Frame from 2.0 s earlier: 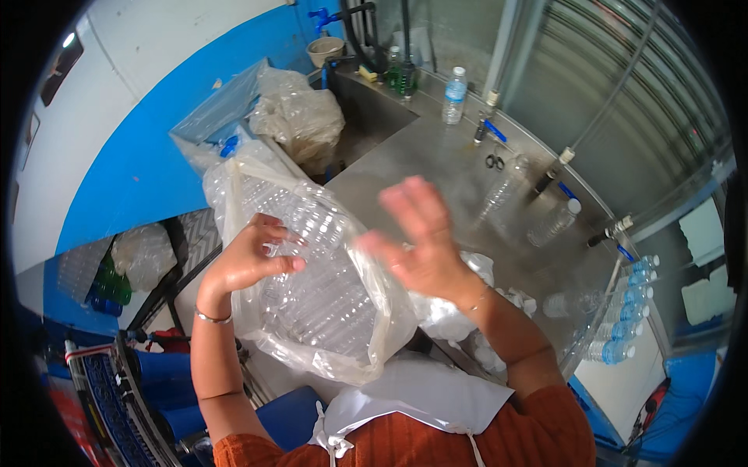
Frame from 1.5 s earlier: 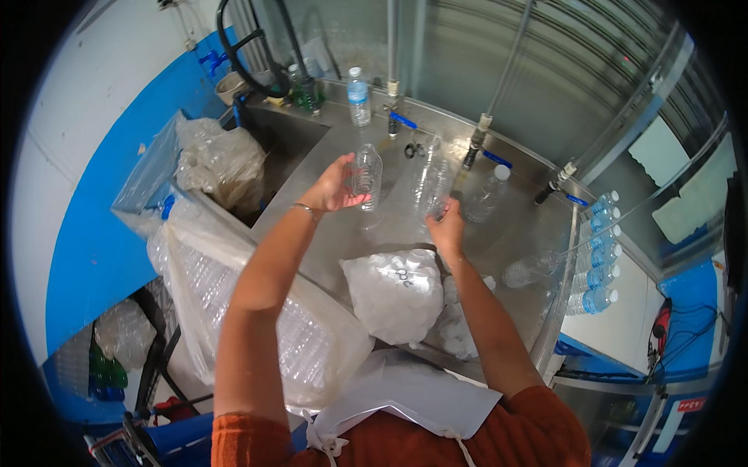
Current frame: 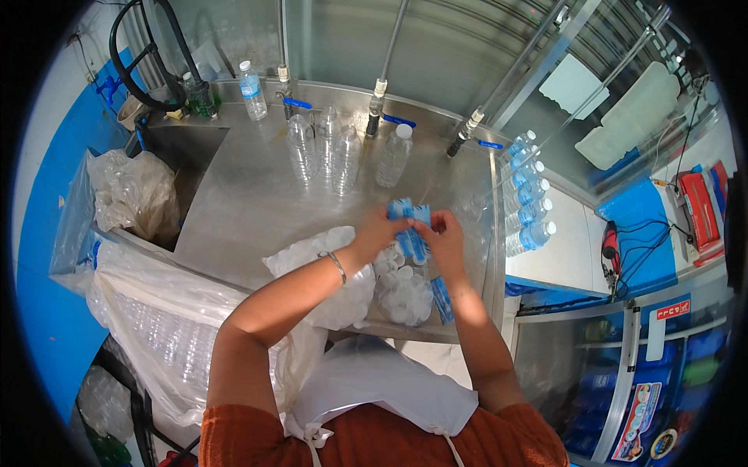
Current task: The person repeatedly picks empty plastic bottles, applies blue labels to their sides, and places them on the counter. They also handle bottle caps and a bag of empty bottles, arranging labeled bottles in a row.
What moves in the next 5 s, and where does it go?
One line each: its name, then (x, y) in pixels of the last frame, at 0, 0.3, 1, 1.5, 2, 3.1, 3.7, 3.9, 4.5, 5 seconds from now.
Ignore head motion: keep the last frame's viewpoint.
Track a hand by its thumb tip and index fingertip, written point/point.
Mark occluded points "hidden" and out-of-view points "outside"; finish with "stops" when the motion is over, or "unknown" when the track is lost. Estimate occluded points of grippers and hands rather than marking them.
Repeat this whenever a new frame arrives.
large clear bag of empty bottles: (175, 333) (175, 333) (175, 333) (175, 333) (175, 333) (175, 333) (175, 333) (175, 333) (175, 333) (240, 383)
white-capped water bottle: (394, 156) (394, 156) (392, 159) (443, 225) (543, 248) (541, 152) (541, 152) (541, 152) (541, 152) hidden
blue-labeled water bottle: (529, 238) (529, 238) (529, 238) (529, 238) (529, 238) (529, 238) (542, 187) (534, 170) (562, 176) hidden
blue label sleeve: (409, 217) (397, 176) (389, 160) (436, 227) (530, 251) (535, 154) (535, 154) (535, 154) hidden hidden
stack of blue labels: (443, 299) (443, 299) (443, 299) (443, 299) (443, 299) (457, 282) (459, 294) (453, 295) stops
left hand: (412, 223)/(414, 218) (398, 172)/(386, 167) (403, 173)/(385, 135) (439, 251)/(433, 196) (530, 273)/(532, 231) (486, 288)/(480, 271) (470, 291)/(468, 274) (459, 294)/(455, 280) (445, 295)/(438, 276) (210, 307)/(208, 309)
right hand: (415, 222)/(426, 220) (411, 164)/(418, 167) (397, 154)/(399, 142) (455, 204)/(461, 188) (556, 232)/(559, 223) (541, 161)/(545, 156) (544, 180)/(549, 175) (535, 161)/(540, 157) (501, 249)/(497, 238) (414, 292)/(405, 292)

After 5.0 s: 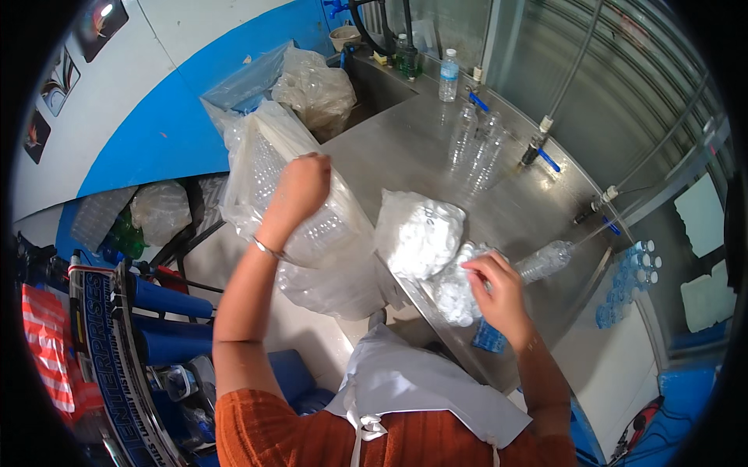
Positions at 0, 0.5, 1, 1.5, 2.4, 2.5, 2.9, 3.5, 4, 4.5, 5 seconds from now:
large clear bag of empty bottles: (298, 222) (296, 206) (285, 180) stops
empty clear plastic bottle: (462, 138) (462, 138) (462, 138) (462, 138) (476, 152) stops
empty clear plastic bottle: (486, 159) (486, 159) (486, 159) (486, 159) (500, 168) (499, 167) (494, 159) stops
empty clear plastic bottle: hidden (297, 209) (303, 181) (514, 173) (516, 186) (516, 182) (511, 173) (511, 173) (511, 173) (511, 173) hidden
empty clear plastic bottle: hidden hidden hidden (266, 116) (466, 136) (465, 135) stops
empty clear plastic bottle: hidden hidden hidden hidden hidden hidden hidden hidden (286, 176) (419, 159) (506, 179)
left hand: (325, 172)/(322, 174) (247, 217)/(245, 217) (307, 216)/(306, 195) (262, 136)/(268, 124) (468, 163)/(457, 145) (472, 166)/(460, 144) (362, 134)/(356, 142) (316, 226)/(318, 198) (284, 200)/(292, 178) (419, 205)/(441, 180) (489, 184)/(486, 199)
right hand: (472, 274)/(465, 266) (318, 223)/(319, 203) (341, 202)/(336, 152) (529, 174)/(532, 151) (499, 201)/(529, 193) (498, 194)/(529, 187) (432, 177)/(436, 169) (314, 222)/(297, 199) (517, 211)/(544, 212) (447, 220)/(450, 192) (554, 303)/(577, 306)

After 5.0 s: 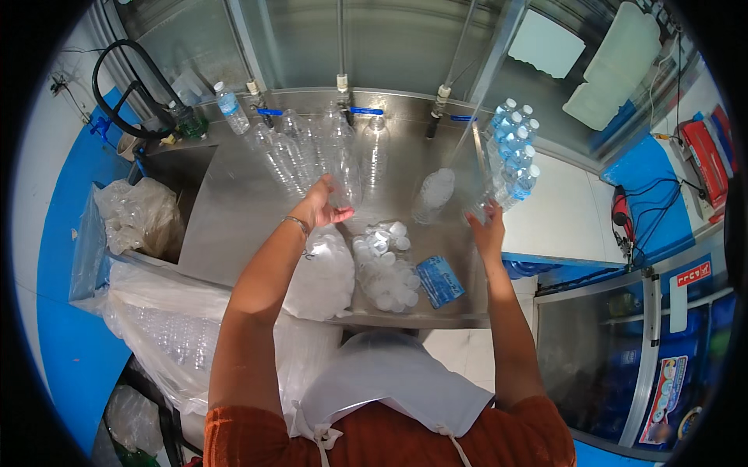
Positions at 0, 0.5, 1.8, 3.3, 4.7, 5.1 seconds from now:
clear plastic water bottle: (434, 195) (434, 195) (434, 195) (416, 229) (373, 198) (371, 195)
empty clear plastic bottle: (486, 193) (490, 175) stops
empty clear plastic bottle: (340, 163) (344, 142) stops
clear plastic bottle: hidden hidden hidden (435, 186) (474, 207) (438, 208)
white bottle cap: hidden hidden (432, 201) hidden (369, 175) (370, 176)
left hand: (330, 174)/(338, 186) (399, 213)/(381, 187) (389, 228)/(371, 196) (430, 238)/(412, 215) (377, 181)/(373, 164) (381, 192)/(371, 164)
right hand: (466, 216)/(488, 200) (421, 247)/(418, 239) (432, 198)/(421, 194) (419, 230)/(415, 206) (465, 191)/(431, 211) (434, 211)/(444, 176)

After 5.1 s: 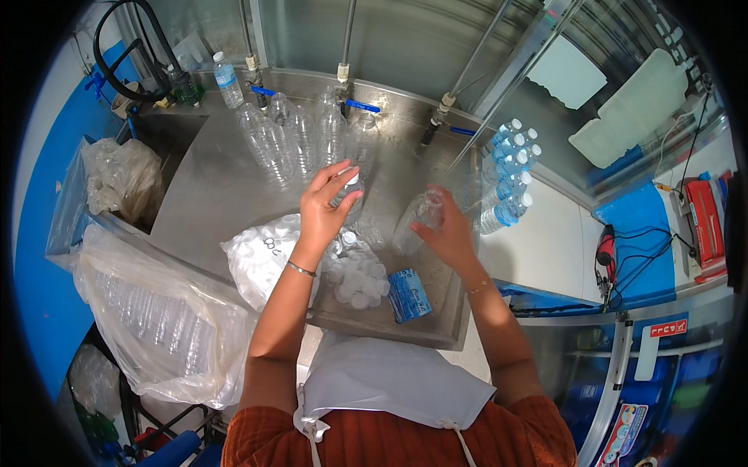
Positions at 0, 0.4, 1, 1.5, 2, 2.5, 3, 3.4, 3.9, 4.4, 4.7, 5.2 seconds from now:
clear plastic water bottle: (349, 198) (352, 189) (422, 246) (453, 257) (437, 307) (435, 310) (437, 323) (465, 248) (448, 235) (451, 238) (463, 233) (467, 243)
blue label sleeve: hidden hidden hidden hidden hidden hidden hidden hidden hidden (457, 273) (464, 234) (471, 243)
white bottle cap: (352, 177) (356, 169) (456, 212) (487, 227) (498, 247) (496, 260) (502, 276) (490, 233) (461, 225) (464, 225) (475, 226) (495, 228)
left hand: (361, 196)/(355, 165) (365, 212)/(344, 186) (419, 279)/(402, 245) (445, 299)/(438, 257) (440, 314)/(460, 294) (448, 342)/(457, 305) (445, 343)/(464, 316) (465, 279)/(448, 234) (449, 259)/(427, 225) (449, 278)/(437, 263) (468, 245)/(466, 198) (455, 263)/(449, 216)
right hand: (414, 225)/(430, 190) (407, 212)/(437, 180) (452, 223)/(454, 205) (501, 233)/(476, 213) (509, 248)/(483, 234) (491, 245)/(484, 246) (504, 260)/(490, 258) (489, 228)/(476, 235) (414, 290)/(416, 284) (462, 269)/(466, 267) (470, 239)/(469, 225) (485, 232)/(489, 224)

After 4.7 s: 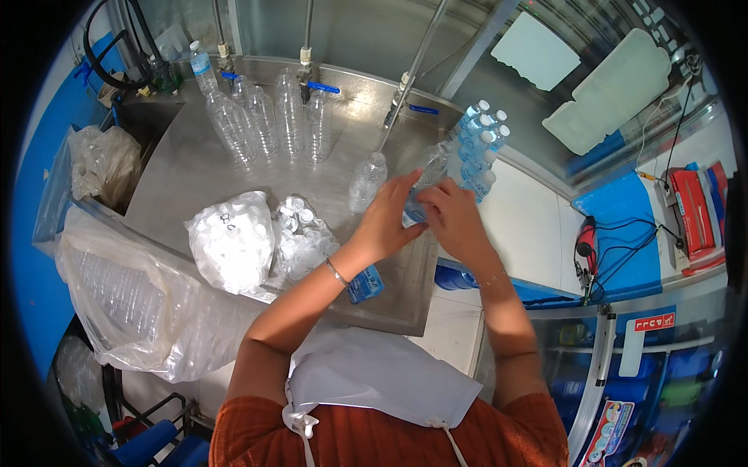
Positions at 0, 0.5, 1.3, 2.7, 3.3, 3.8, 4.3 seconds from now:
clear plastic water bottle: (416, 208) (424, 221) (499, 157) stops
blue label sleeve: (415, 208) (426, 220) (497, 160) hidden hidden hidden hidden
empty clear plastic bottle: (318, 126) (318, 126) (318, 126) (318, 126) (318, 126) (313, 155) (322, 129)
empty clear plastic bottle: hidden hidden hidden (161, 302) (75, 269) (260, 133) (288, 126)
white bottle cap: (433, 203) (454, 205) (508, 146) stops
white bottle cap: hidden hidden (281, 239) (388, 227) (371, 237) hidden hidden
left hand: (421, 220)/(415, 170) (410, 241)/(402, 191) (291, 238)/(290, 221) (188, 324)/(182, 297) (131, 285)/(94, 264) (270, 167)/(279, 150) (289, 154)/(298, 147)
right hand: (422, 213)/(421, 199) (441, 208)/(446, 200) (502, 145)/(511, 140) (375, 227)/(376, 221) (352, 247)/(353, 225) (301, 186)/(325, 161) (315, 159)/(341, 140)

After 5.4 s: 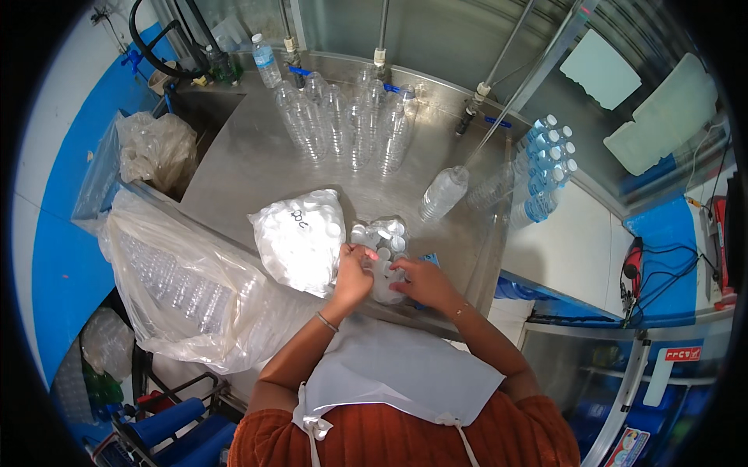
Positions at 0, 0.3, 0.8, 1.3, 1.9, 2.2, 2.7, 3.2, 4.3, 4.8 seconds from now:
clear plastic bottle: (443, 194) (443, 194) (443, 194) (443, 194) (443, 194) (443, 194) (445, 190) (444, 190) (409, 170) (442, 182)
white bottle cap: hidden hidden hidden hidden hidden hidden hidden hidden (434, 201) (464, 199)
left hand: (362, 269)/(372, 256) (361, 279)/(362, 263) (383, 266)/(381, 241) (367, 258)/(363, 237) (366, 261)/(365, 239) (375, 257)/(375, 232) (449, 218)/(437, 164) (450, 211)/(440, 178) (415, 201)/(397, 169) (439, 213)/(425, 178)
right hand: (397, 284)/(398, 268) (409, 290)/(415, 276) (394, 276)/(393, 265) (430, 279)/(430, 269) (431, 277)/(431, 267) (435, 278)/(436, 267) (401, 299)/(394, 284) (405, 302)/(398, 288) (432, 200)/(425, 190) (466, 196)/(460, 181)

